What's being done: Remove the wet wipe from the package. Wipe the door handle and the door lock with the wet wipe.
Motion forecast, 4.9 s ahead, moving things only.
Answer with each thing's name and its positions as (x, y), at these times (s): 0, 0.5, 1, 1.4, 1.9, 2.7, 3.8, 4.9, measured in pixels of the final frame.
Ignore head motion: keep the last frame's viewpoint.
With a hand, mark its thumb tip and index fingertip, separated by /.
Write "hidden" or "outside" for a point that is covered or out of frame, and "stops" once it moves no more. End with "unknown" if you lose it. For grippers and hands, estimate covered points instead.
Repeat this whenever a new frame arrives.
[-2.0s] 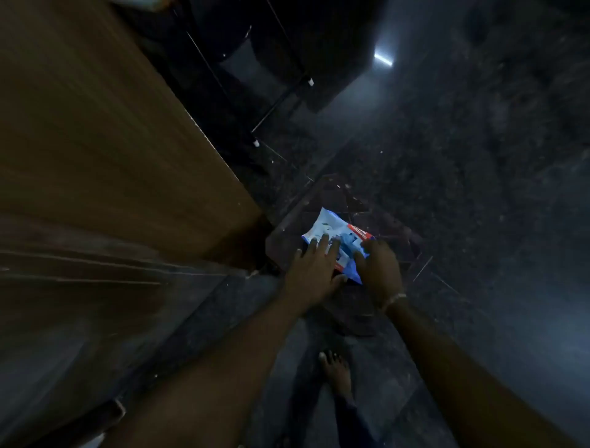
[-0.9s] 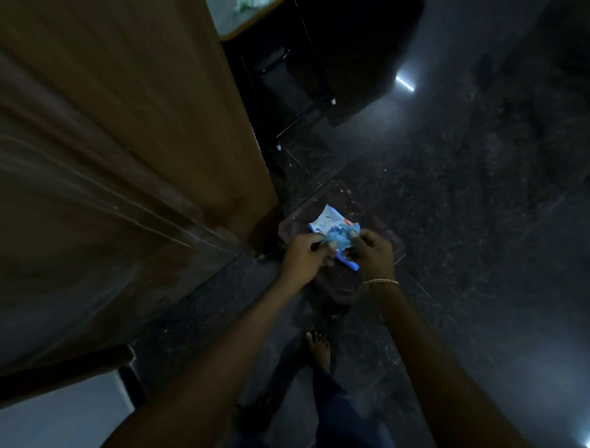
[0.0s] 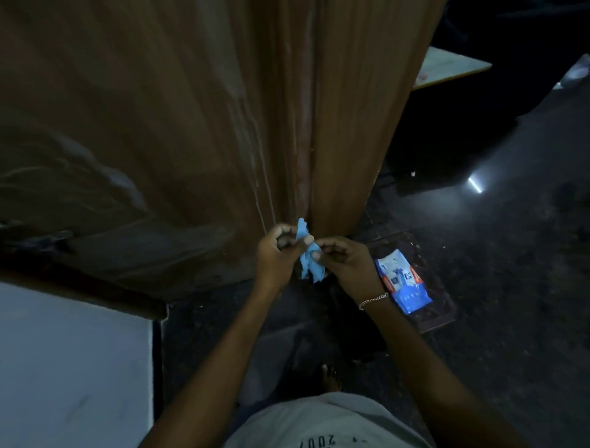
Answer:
light blue wet wipe: (309, 255) (150, 290) (1, 314) outside outside hidden hidden hidden
left hand: (309, 239)/(302, 234) (132, 288)/(133, 280) outside outside outside outside outside outside
right hand: (316, 254)/(314, 244) (172, 277)/(151, 275) (1, 318)/outside outside (1, 237)/outside outside outside outside

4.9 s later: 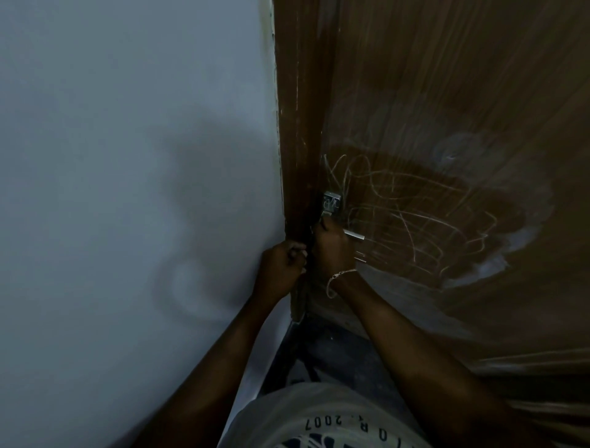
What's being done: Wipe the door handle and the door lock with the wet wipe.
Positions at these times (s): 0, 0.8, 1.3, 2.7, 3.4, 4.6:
left hand: (301, 254)/(304, 247) (298, 249)/(303, 237) (313, 244)/(313, 222) (310, 243)/(314, 231) (307, 249)/(313, 226) (311, 242)/(315, 225)
right hand: (321, 242)/(317, 234) (320, 243)/(320, 236) (322, 246)/(325, 238) (312, 240)/(317, 234) (360, 239)/(354, 231) (354, 245)/(345, 241)

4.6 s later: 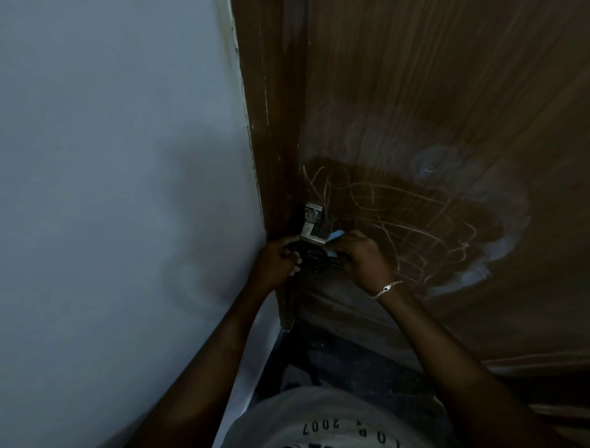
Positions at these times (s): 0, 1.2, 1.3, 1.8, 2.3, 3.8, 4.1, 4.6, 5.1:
light blue wet wipe: (335, 236) (322, 240) (323, 241) (319, 237) hidden hidden hidden (308, 210) (309, 207)
right hand: (338, 257)/(328, 253) (329, 246)/(327, 238) (330, 245)/(329, 236) (326, 242)/(320, 233) (311, 242)/(308, 232) (304, 243)/(306, 229) (306, 239)/(309, 228) (306, 227)/(306, 216) (321, 229)/(319, 222)

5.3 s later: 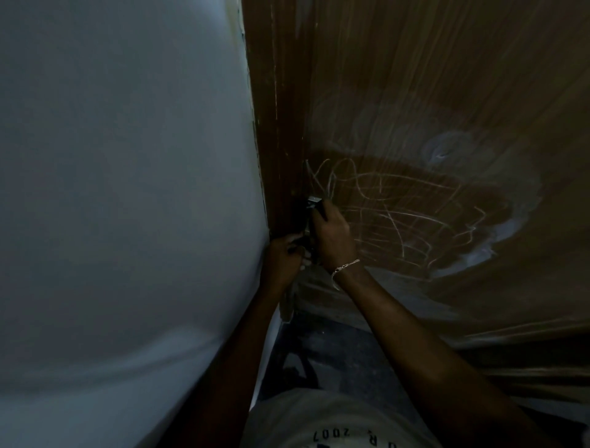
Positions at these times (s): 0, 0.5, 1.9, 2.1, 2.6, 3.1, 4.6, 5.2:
light blue wet wipe: (311, 199) (311, 196) (322, 222) (326, 211) (319, 197) (317, 199) (321, 213) (323, 215)
right hand: (314, 220)/(311, 211) (313, 215)/(310, 200) (328, 223)/(331, 228) (328, 216)/(328, 208) (326, 214)/(321, 199) (327, 217)/(323, 206) (330, 219)/(326, 212) (332, 220)/(327, 214)

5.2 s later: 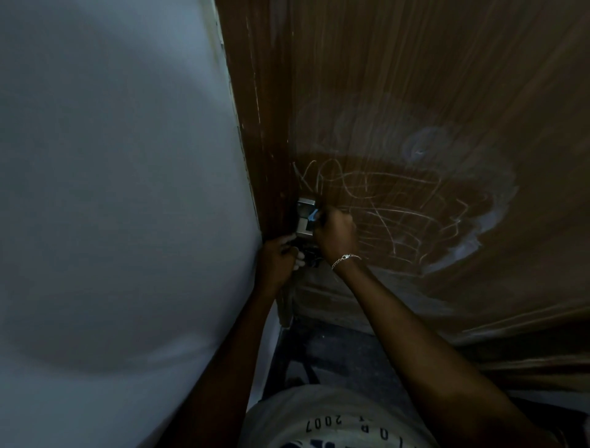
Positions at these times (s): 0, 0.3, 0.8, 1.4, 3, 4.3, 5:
light blue wet wipe: (313, 216) (313, 213) hidden hidden (340, 281) (306, 275) (319, 270)
left hand: (293, 249)/(294, 235) (294, 250)/(294, 235) (293, 249)/(297, 238) (293, 257)/(296, 241) (305, 282)/(308, 276) (298, 286)/(299, 283) (307, 283)/(302, 280)
right hand: (323, 221)/(318, 215) (322, 221)/(317, 214) (301, 238)/(298, 229) (352, 247)/(345, 240) (342, 276)/(337, 272) (310, 281)/(305, 275) (322, 278)/(319, 269)

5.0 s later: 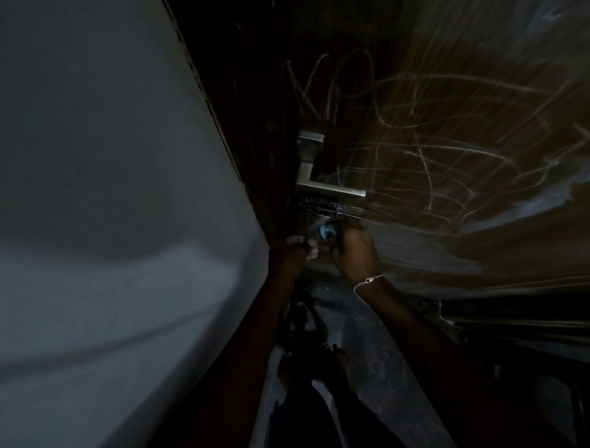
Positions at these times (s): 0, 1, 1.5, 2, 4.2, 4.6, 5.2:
light blue wet wipe: (326, 231) (315, 219) hidden hidden hidden (327, 211) hidden

